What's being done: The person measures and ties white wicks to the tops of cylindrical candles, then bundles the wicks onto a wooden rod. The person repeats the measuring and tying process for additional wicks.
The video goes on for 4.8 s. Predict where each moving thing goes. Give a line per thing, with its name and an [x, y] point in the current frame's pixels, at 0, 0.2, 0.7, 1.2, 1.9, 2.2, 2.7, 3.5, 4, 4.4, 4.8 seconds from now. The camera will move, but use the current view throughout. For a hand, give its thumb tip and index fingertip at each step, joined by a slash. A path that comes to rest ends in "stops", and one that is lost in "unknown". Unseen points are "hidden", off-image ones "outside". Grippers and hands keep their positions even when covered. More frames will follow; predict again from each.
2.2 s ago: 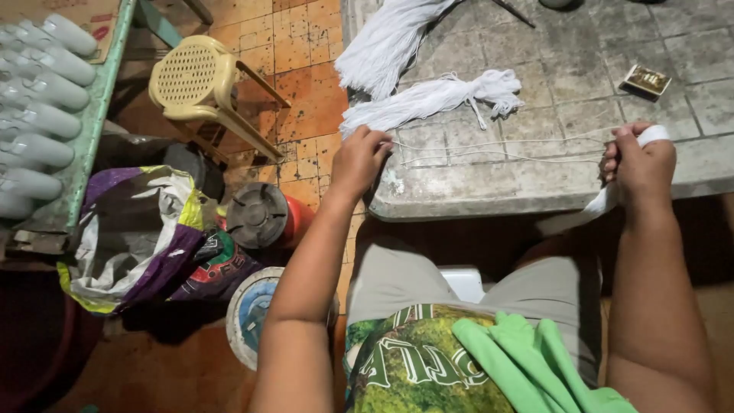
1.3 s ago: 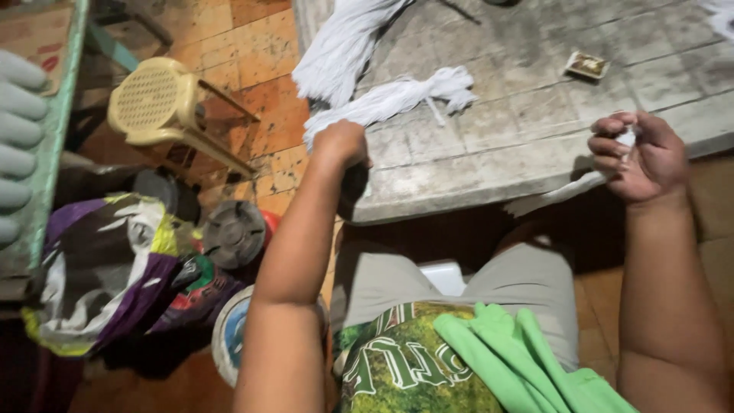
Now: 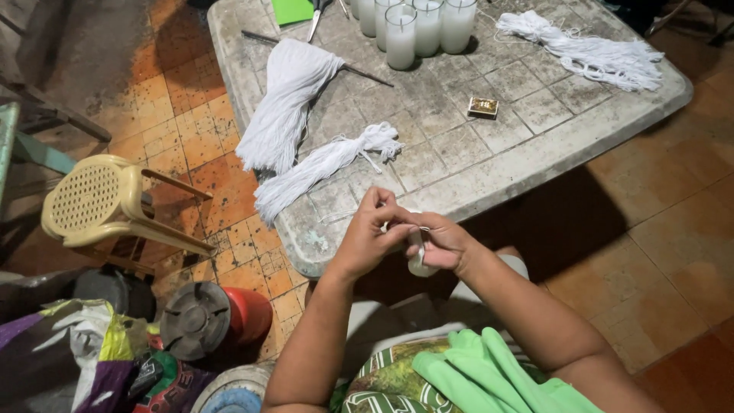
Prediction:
bunch of looped white wicks: [420, 252] [416, 236] [436, 204] [440, 201] [471, 166] [485, 192] [461, 178] [589, 165] [448, 208] [482, 202] [483, 204]
left hand: [413, 226]/[416, 219] [393, 200]/[392, 199] [404, 215]/[398, 214] [400, 207]/[395, 203] [438, 216]/[442, 226] [395, 167]/[409, 160] [363, 149]/[365, 139] [368, 157]/[371, 144] [401, 185]/[408, 191] [289, 220]/[289, 226] [291, 216]/[290, 216]
right hand: [404, 216]/[396, 217] [405, 204]/[402, 203] [410, 205]/[408, 203] [408, 201]/[409, 201] [435, 173]/[467, 100] [504, 122]/[524, 107] [390, 154]/[390, 144] [631, 97]/[647, 100] [431, 157]/[438, 155] [463, 152]/[473, 151] [462, 150]/[468, 153]

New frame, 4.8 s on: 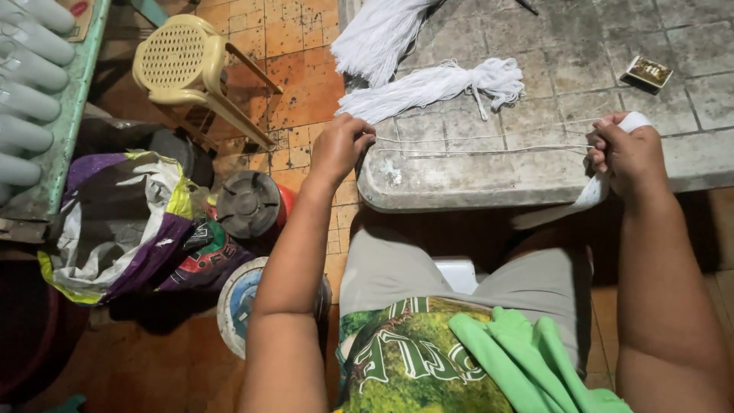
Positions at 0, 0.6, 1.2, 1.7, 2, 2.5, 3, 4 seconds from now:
bunch of looped white wicks: [594, 190] [594, 191] [650, 157] [565, 157] [567, 161] [568, 187] [558, 167] [524, 193]
left hand: [374, 136]/[372, 136] [380, 146]/[372, 152] [388, 127]/[380, 119] [506, 161]/[507, 152] [516, 157]/[514, 149] [491, 154]/[492, 146] [543, 156]/[560, 118] [516, 151]/[515, 142]
right hand: [600, 119]/[606, 125] [599, 123]/[604, 126] [628, 132]/[638, 129] [519, 151]/[525, 147] [524, 152]/[527, 149] [565, 142]/[567, 136] [526, 155]/[538, 150] [525, 157]/[525, 157]

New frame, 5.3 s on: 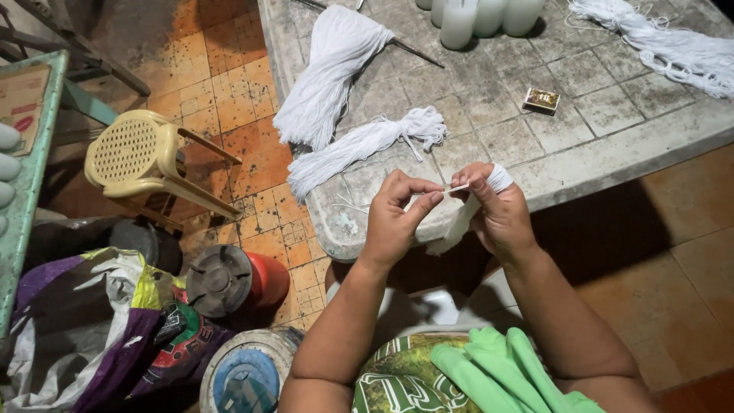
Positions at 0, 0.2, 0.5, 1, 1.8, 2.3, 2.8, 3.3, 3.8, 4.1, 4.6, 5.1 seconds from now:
bunch of looped white wicks: [468, 210] [466, 210] [462, 209] [457, 216] [458, 208] [488, 204] [537, 178] [522, 175] [515, 176] [519, 177] [622, 194] [478, 226]
left hand: [441, 195]/[438, 185] [442, 196]/[439, 187] [441, 197]/[441, 188] [440, 194]/[447, 185] [437, 191]/[435, 193] [457, 209]/[456, 206] [427, 141]/[420, 138] [420, 144]/[416, 142] [414, 142]/[412, 142] [413, 135]/[412, 125] [408, 137]/[404, 119] [431, 189]/[439, 186]
right hand: [473, 174]/[469, 185] [472, 177]/[471, 187] [473, 180]/[468, 190] [465, 184]/[464, 193] [441, 219]/[443, 224] [480, 217]/[496, 147] [457, 133]/[456, 126] [432, 142]/[430, 140] [424, 137]/[428, 142] [432, 136]/[433, 139] [662, 148]/[673, 160] [478, 163]/[479, 164]

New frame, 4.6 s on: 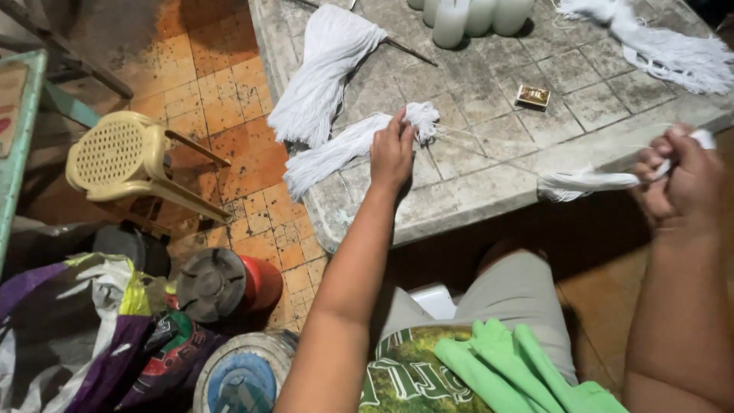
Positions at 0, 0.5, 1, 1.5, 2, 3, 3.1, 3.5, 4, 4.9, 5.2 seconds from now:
bunch of looped white wicks: [619, 180] [483, 215] [517, 195] [519, 195] [546, 186] [466, 213] [459, 239] [466, 227] [471, 231] [563, 174] [503, 110]
left hand: [410, 129]/[404, 113] [436, 179]/[442, 177] [316, 203]/[317, 202] [341, 206]/[335, 203] [336, 191]/[329, 189] [467, 197]/[469, 188] [467, 205]/[471, 197] [446, 187]/[444, 180] [449, 186]/[446, 186] [454, 142]/[452, 137] [437, 137]/[432, 126]
right hand: [657, 134]/[668, 145] [482, 153]/[483, 154] [514, 130]/[523, 134] [516, 131]/[523, 135] [551, 126]/[573, 111] [450, 190]/[439, 185] [450, 194]/[435, 191] [454, 190]/[455, 189] [457, 190]/[461, 185] [631, 94]/[647, 78] [474, 116]/[474, 108]

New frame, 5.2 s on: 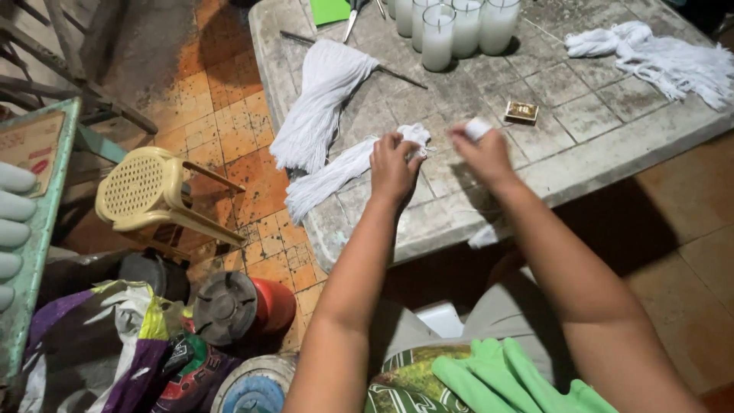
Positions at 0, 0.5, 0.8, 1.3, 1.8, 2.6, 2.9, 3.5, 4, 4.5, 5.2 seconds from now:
bunch of looped white wicks: [479, 132] [474, 175] [628, 173] [469, 214] [434, 232] [446, 226] [432, 230] [588, 188] [508, 196] [472, 248] [511, 219]
left hand: [420, 160]/[415, 149] [414, 159]/[408, 138] [412, 159]/[406, 140] [442, 191]/[440, 183] [429, 202]/[423, 194] [404, 201]/[404, 197] [414, 204]/[413, 194] [166, 244]/[167, 234] [422, 132]/[423, 128] [427, 218]/[434, 218] [307, 236]/[307, 242]
right hand: [452, 139]/[452, 131] [453, 146]/[454, 145] [691, 121]/[695, 107] [472, 178]/[456, 175] [433, 194]/[428, 190] [440, 183]/[442, 187] [421, 199]/[417, 202] [663, 136]/[655, 125] [479, 204]/[485, 202] [461, 206]/[462, 206] [494, 162]/[495, 166]

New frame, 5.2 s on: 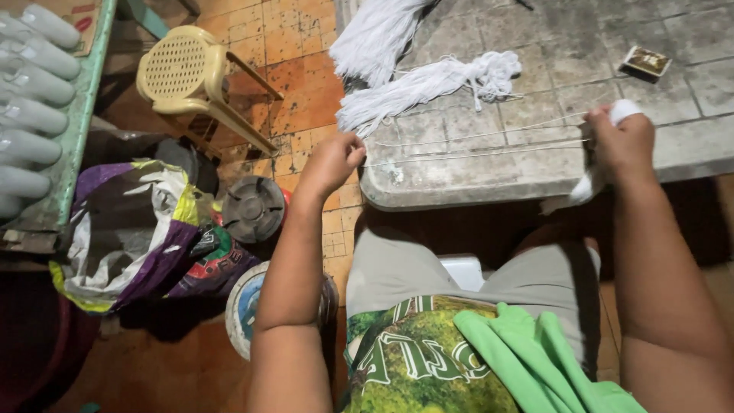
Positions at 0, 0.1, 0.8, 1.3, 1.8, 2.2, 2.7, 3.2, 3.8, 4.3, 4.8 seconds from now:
bunch of looped white wicks: [588, 184] [587, 184] [594, 179] [596, 178] [591, 180] [613, 160] [620, 143] [545, 169] [513, 193] [533, 187] [548, 176]
left hand: [362, 150]/[361, 157] [360, 148]/[360, 148] [373, 152]/[369, 159] [393, 156]/[387, 160] [370, 163]/[367, 166] [370, 150]/[368, 145] [418, 141]/[428, 127] [503, 163]/[504, 156] [508, 144]/[503, 137] [511, 146]/[508, 142] [525, 145]/[524, 139]
right hand: [593, 113]/[592, 119] [598, 110]/[590, 117] [615, 96]/[619, 118] [625, 95]/[621, 119] [594, 106]/[597, 114] [637, 101]/[627, 119] [584, 137]/[593, 131] [515, 155]/[515, 152] [515, 152]/[515, 150] [520, 147]/[526, 143] [589, 137]/[556, 137]

